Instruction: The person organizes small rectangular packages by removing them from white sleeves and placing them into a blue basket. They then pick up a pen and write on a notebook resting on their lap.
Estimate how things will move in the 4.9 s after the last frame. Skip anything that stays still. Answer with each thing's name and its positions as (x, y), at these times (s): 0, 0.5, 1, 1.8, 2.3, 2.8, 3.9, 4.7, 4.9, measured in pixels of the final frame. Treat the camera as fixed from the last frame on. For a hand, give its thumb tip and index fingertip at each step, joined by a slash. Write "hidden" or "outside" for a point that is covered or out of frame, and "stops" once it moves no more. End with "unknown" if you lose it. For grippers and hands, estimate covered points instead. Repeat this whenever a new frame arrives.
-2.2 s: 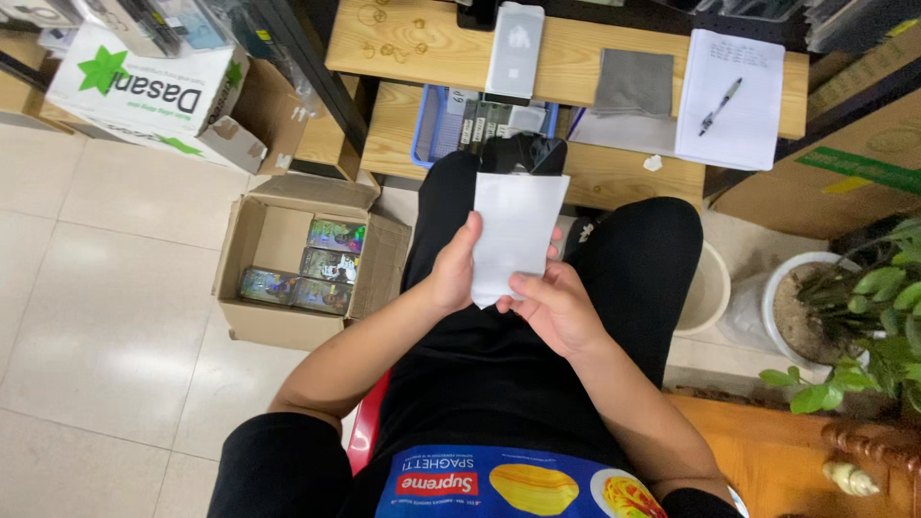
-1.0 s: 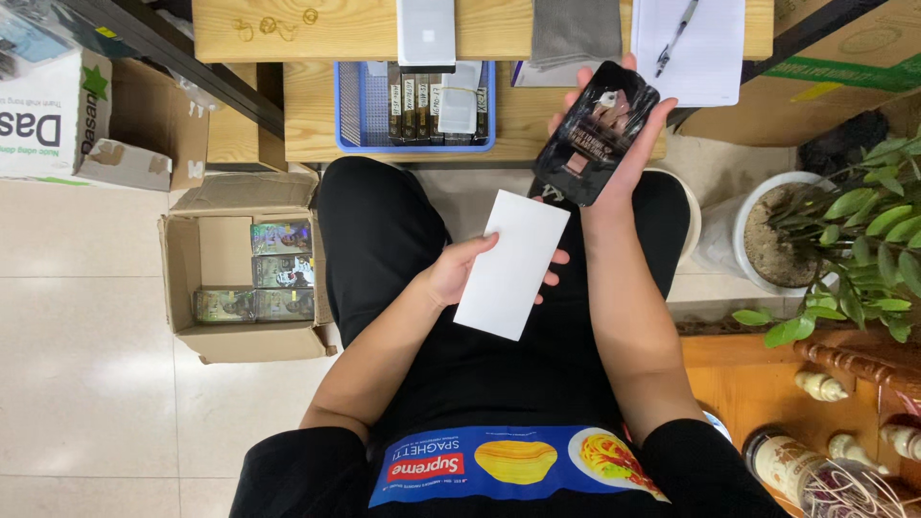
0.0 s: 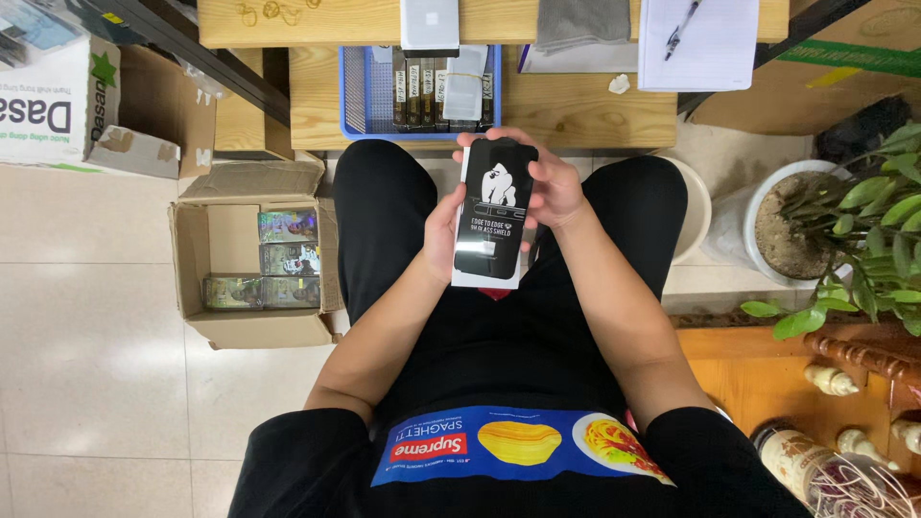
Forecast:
black glass screen protector: (494, 207) (479, 195) (462, 178) (495, 187) (447, 163) (489, 189) stops
white paper sleeve: (486, 230) (471, 215) (457, 201) (485, 203) (438, 184) (475, 207) stops
left hand: (470, 181)/(521, 191) (450, 181)/(499, 176) (434, 163)/(473, 158) (470, 164)/(505, 169) (415, 147)/(471, 138) (469, 170)/(504, 175) (471, 168)/(510, 177) (463, 168)/(507, 170) (454, 168)/(510, 187)
right hand: (557, 150)/(525, 111) (519, 178)/(511, 121) (477, 226)/(451, 173) (521, 183)/(499, 137) (461, 274)/(433, 226) (504, 199)/(478, 152) (502, 198)/(475, 150) (509, 187)/(498, 127) (515, 176)/(508, 121)

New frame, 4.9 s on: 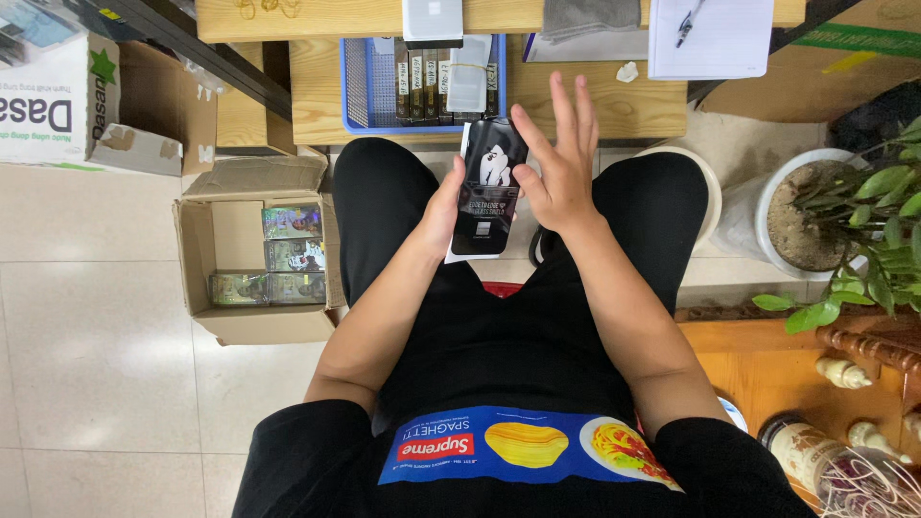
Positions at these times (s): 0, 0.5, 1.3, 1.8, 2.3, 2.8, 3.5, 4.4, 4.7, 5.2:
black glass screen protector: (488, 187) (478, 178) (422, 129) (421, 127) (416, 131) (422, 133) (444, 145) (502, 174) (523, 164) (457, 139)
white paper sleeve: (475, 201) (465, 193) (418, 147) (419, 146) (416, 151) (423, 153) (427, 164) (478, 198) (495, 201) (444, 169)
left hand: (458, 164)/(515, 183) (444, 149)/(502, 152) (380, 115)/(439, 90) (374, 114)/(434, 94) (363, 118)/(422, 95) (370, 121)/(426, 99) (418, 139)/(449, 124) (500, 195)/(501, 136) (516, 217)/(521, 150) (461, 154)/(446, 116)
right hand: (520, 173)/(513, 116) (522, 181)/(519, 117) (493, 228)/(466, 178) (469, 247)/(442, 196) (488, 220)/(470, 168) (475, 234)/(456, 186) (469, 263)/(438, 222) (535, 211)/(485, 172) (556, 171)/(534, 120) (485, 242)/(457, 220)

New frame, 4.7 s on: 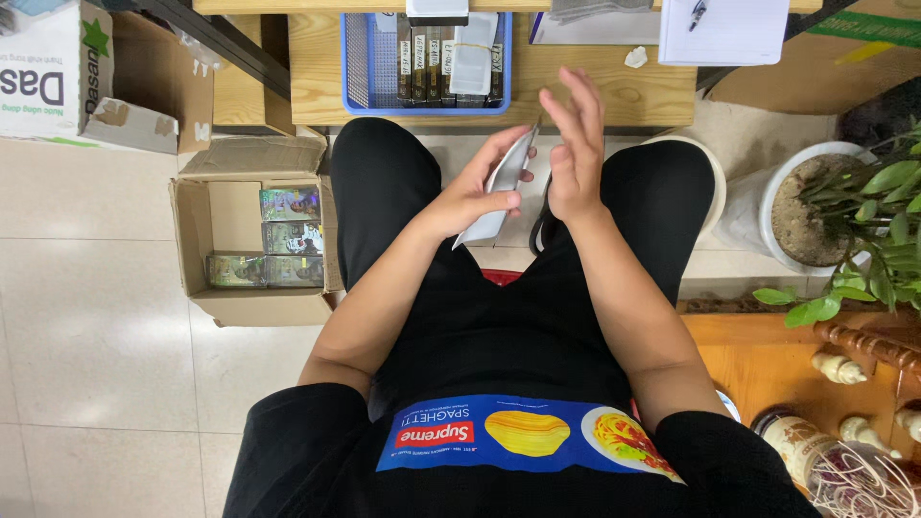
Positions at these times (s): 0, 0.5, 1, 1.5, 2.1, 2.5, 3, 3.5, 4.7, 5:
black glass screen protector: (528, 150) (461, 122) (504, 175) (518, 159) (559, 155) (544, 165) stops
white paper sleeve: (498, 187) (447, 153) (484, 172) (497, 162) (468, 157) (473, 161) stops
left hand: (520, 204)/(527, 135) (464, 137)/(449, 97) (511, 197)/(495, 102) (530, 212)/(508, 115) (489, 155)/(471, 99) (499, 157)/(478, 101) stops
right hand: (563, 156)/(541, 103) (488, 229)/(459, 206) (526, 195)/(495, 151) (543, 162)/(536, 103) (611, 118)/(564, 83) (593, 124)/(545, 93) (589, 119)/(540, 92) (590, 120)/(538, 94) (592, 128)/(540, 99) (591, 128)/(539, 99)

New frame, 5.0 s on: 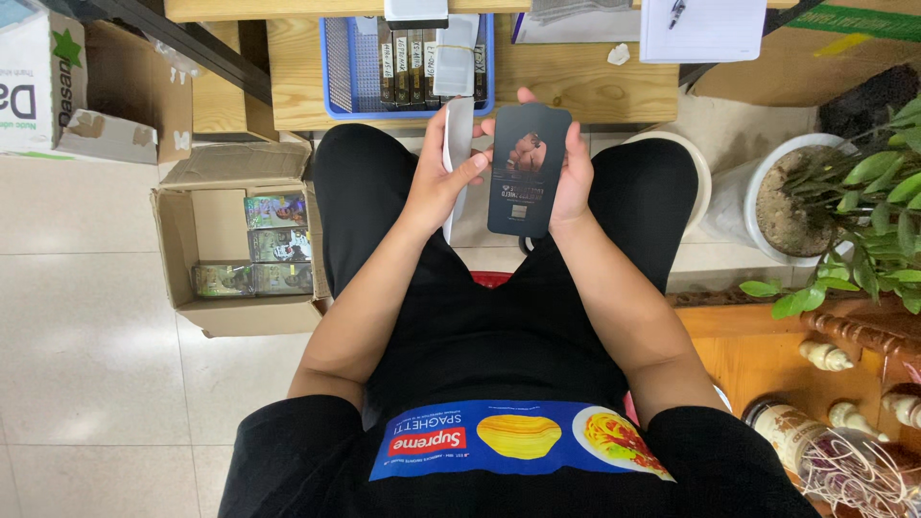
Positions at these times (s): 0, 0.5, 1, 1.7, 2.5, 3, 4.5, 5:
black glass screen protector: (527, 170) (527, 167) (526, 166) (523, 166) (437, 134) (441, 149) (602, 127) (577, 116)
white paper sleeve: (458, 167) (458, 167) (458, 167) (461, 167) (427, 182) (430, 190) (487, 185) (502, 216)
left hand: (483, 162)/(461, 110) (482, 160)/(462, 110) (482, 159)/(462, 111) (485, 167)/(467, 110) (399, 137)/(466, 122) (397, 145)/(474, 152) (494, 176)/(488, 187) (516, 209)/(510, 205)
right hand: (574, 130)/(522, 102) (574, 126)/(520, 99) (572, 123)/(520, 99) (568, 128)/(527, 91) (571, 120)/(541, 89) (518, 144)/(509, 136) (675, 90)/(615, 56) (641, 79)/(592, 35)

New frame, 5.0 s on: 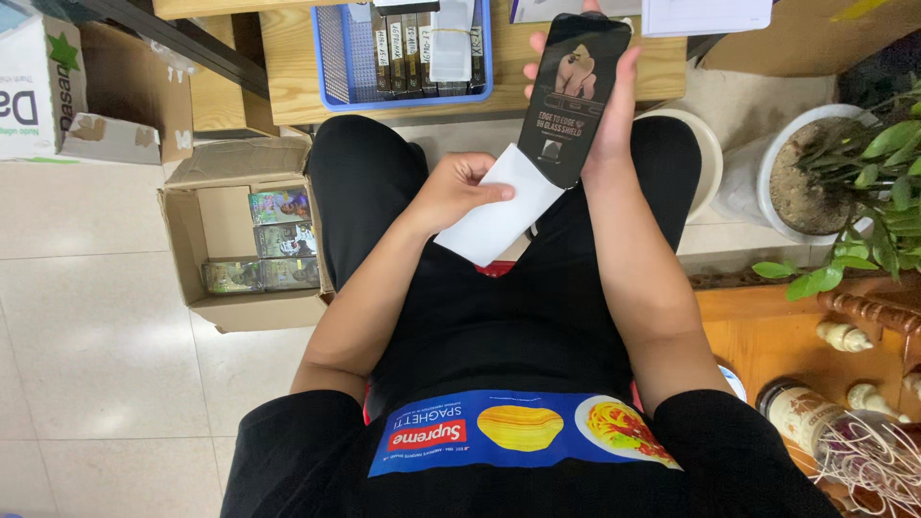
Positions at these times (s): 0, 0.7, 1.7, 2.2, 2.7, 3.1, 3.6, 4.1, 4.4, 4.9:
white paper sleeve: (499, 206) (477, 173) (478, 87) (528, 122) (523, 125) outside outside outside stops
stack of white sleeved screen protectors: (406, 3) (406, 3) (406, 3) (406, 3) (406, 3) (406, 3) (406, 3) outside stops
left hand: (513, 199)/(507, 195) (481, 148)/(478, 148) (440, 102)/(442, 133) (506, 152)/(491, 156) (504, 149)/(487, 159) (407, 4)/(404, 42) outside outside outside outside
right hand: (638, 57)/(587, 13) (503, 137)/(477, 116) (475, 152)/(468, 144) (578, 69)/(570, 102) (548, 71)/(551, 74) outside outside outside/(460, 7) outside outside/(468, 3)

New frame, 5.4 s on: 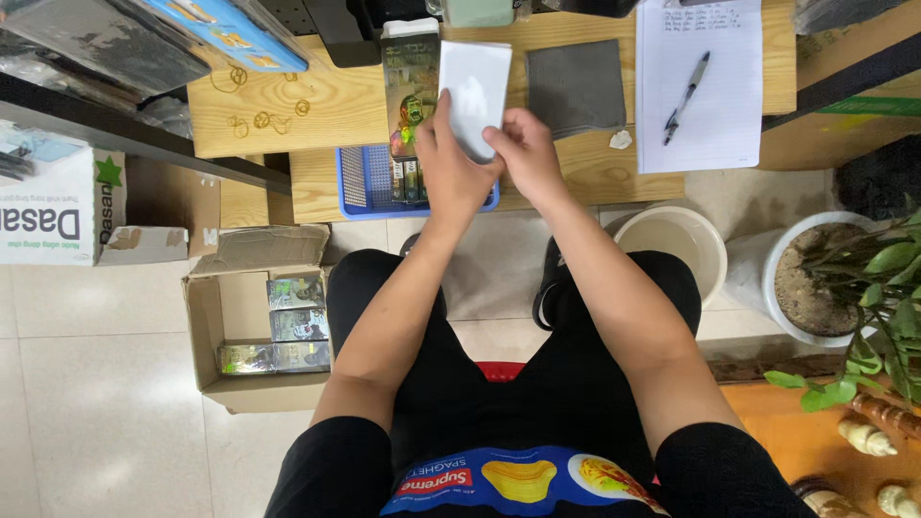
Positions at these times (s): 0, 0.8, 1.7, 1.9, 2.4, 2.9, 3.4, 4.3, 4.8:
white paper sleeve: (472, 98) (494, 93) (484, 130) (503, 131) (520, 126) (525, 121) (529, 117) (515, 96) (498, 96)
stack of white sleeved screen protectors: (473, 98) (499, 86) (483, 130) (493, 132) (494, 127) (499, 124) (500, 118) (510, 91) (502, 86)
left hand: (499, 153)/(441, 100) (481, 109)/(458, 72) (481, 152)/(493, 133) (498, 158)/(494, 129) (495, 150)/(485, 124) (488, 141)/(492, 126) (488, 136)/(486, 121) (483, 114)/(482, 86) (483, 108)/(460, 60)
right hand: (487, 138)/(491, 132) (514, 118)/(513, 104) (506, 136)/(512, 109) (499, 144)/(506, 126) (510, 132)/(518, 123) (522, 131)/(523, 116) (525, 127)/(525, 112) (509, 112)/(520, 98) (503, 107)/(537, 65)

